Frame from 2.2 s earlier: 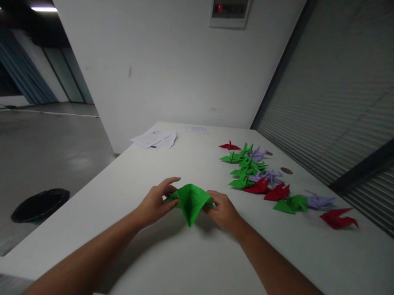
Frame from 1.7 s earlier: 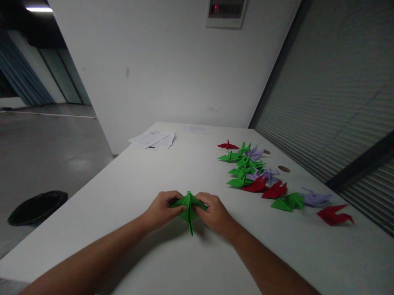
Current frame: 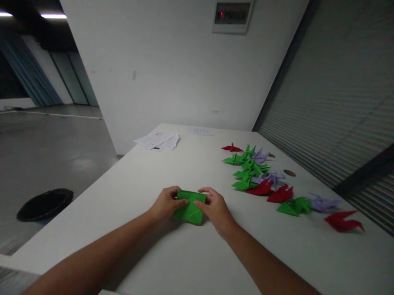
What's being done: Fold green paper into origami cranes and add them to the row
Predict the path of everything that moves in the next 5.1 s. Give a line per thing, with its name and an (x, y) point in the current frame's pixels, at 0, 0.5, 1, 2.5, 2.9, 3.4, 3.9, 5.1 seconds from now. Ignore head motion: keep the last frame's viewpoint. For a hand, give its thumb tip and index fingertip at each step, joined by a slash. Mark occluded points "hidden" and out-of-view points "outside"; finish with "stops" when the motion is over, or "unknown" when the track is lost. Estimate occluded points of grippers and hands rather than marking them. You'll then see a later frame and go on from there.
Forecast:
green origami paper: (190, 207) (191, 207) (188, 200) (190, 210) (192, 211) (190, 203) (191, 206) (197, 214)
left hand: (190, 202)/(182, 200) (186, 192)/(184, 197) (182, 190)/(177, 190) (186, 222)/(195, 211) (176, 225)/(188, 219) (178, 210)/(182, 198) (183, 216)/(188, 212) (184, 218)/(193, 222)
right hand: (194, 201)/(198, 192) (196, 197)/(201, 195) (196, 199)/(197, 202) (190, 218)/(188, 197) (195, 224)/(192, 198) (197, 226)/(197, 203) (198, 229)/(196, 212) (210, 213)/(196, 207)

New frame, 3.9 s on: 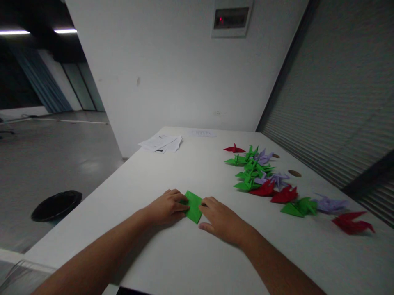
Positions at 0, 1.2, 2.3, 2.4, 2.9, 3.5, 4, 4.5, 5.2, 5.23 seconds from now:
green origami paper: (193, 206) (199, 214) stops
left hand: (186, 216)/(191, 212) (186, 218)/(195, 222) (185, 232)/(185, 231) (186, 232)/(185, 233) (186, 235)/(193, 233) (184, 237)/(191, 232) (184, 238)/(190, 236) (182, 236)/(189, 241) (188, 236)/(204, 231) (188, 236)/(203, 232)
right hand: (200, 228)/(198, 212) (212, 213)/(198, 207) (201, 210)/(205, 213) (201, 211)/(205, 213) (202, 211)/(206, 212) (201, 209)/(206, 210) (201, 211)/(205, 211) (201, 210)/(205, 211) (200, 207)/(209, 204) (200, 207)/(209, 204)

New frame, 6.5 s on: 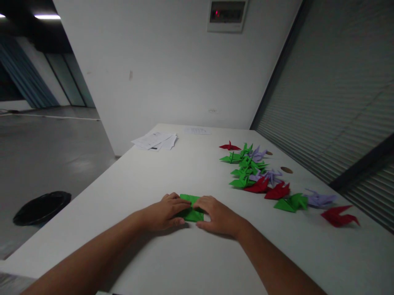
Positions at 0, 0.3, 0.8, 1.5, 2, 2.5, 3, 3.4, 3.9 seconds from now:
left hand: (186, 225)/(194, 210) (179, 234)/(189, 206) (181, 223)/(190, 216) (178, 216)/(191, 209) (174, 220)/(186, 217) (175, 221)/(185, 219) (174, 221)/(189, 210) (176, 223)/(192, 216) (180, 220)/(192, 216)
right hand: (198, 226)/(193, 212) (197, 226)/(192, 212) (195, 226)/(193, 216) (192, 225)/(191, 217) (193, 221)/(189, 220) (189, 213)/(190, 216) (191, 211)/(196, 212) (193, 210)/(201, 208) (203, 199)/(200, 200)

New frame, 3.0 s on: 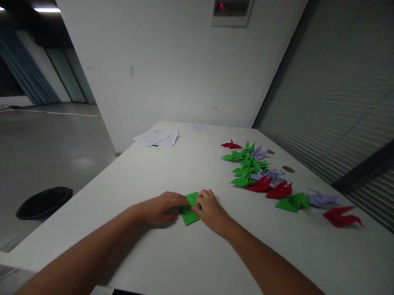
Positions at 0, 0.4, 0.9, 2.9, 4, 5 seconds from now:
left hand: (175, 218)/(190, 207) (177, 220)/(192, 214) (181, 217)/(193, 213) (186, 207)/(187, 209) (181, 216)/(188, 198) (188, 218)/(196, 212)
right hand: (192, 209)/(197, 209) (194, 208)/(202, 206) (204, 197)/(201, 198) (199, 220)/(195, 205) (197, 203)/(201, 210) (201, 207)/(201, 196)

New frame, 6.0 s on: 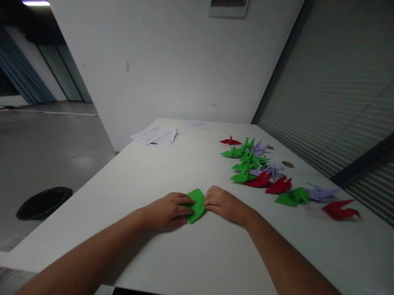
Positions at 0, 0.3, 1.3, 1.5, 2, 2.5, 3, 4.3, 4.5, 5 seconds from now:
left hand: (186, 224)/(196, 216) (184, 227)/(196, 222) (182, 226)/(193, 227) (182, 227)/(193, 229) (180, 230)/(188, 227) (183, 229)/(196, 226) (183, 227)/(198, 228) (186, 225)/(196, 212) (185, 218)/(197, 209) (185, 210)/(197, 213)
right hand: (204, 208)/(201, 209) (203, 203)/(200, 200) (201, 207)/(202, 209) (200, 205)/(203, 207) (199, 204)/(205, 204) (202, 199)/(211, 199) (203, 199)/(211, 198) (204, 207)/(195, 205) (203, 215)/(195, 205) (200, 222)/(193, 212)

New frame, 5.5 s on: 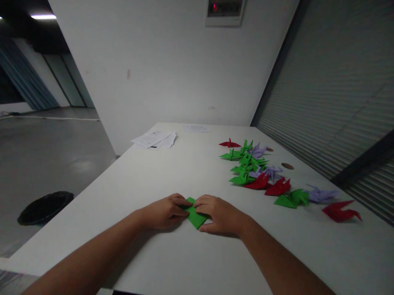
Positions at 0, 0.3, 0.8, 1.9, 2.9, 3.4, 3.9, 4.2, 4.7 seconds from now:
green origami paper: (196, 213) (195, 213) (194, 209) (192, 209) (194, 207) (191, 204) stops
left hand: (186, 219)/(193, 223) (186, 218)/(193, 222) (190, 216)/(193, 217) (183, 226)/(189, 225) (185, 228)/(195, 220) (185, 221)/(193, 215) (181, 219)/(189, 213) (183, 224)/(192, 210) (184, 212)/(188, 202)
right hand: (200, 231)/(193, 217) (200, 230)/(193, 218) (199, 229)/(194, 218) (195, 211)/(199, 211) (198, 203)/(201, 199) (187, 234)/(188, 201) (195, 229)/(198, 199) (198, 231)/(200, 200) (194, 239)/(188, 223)

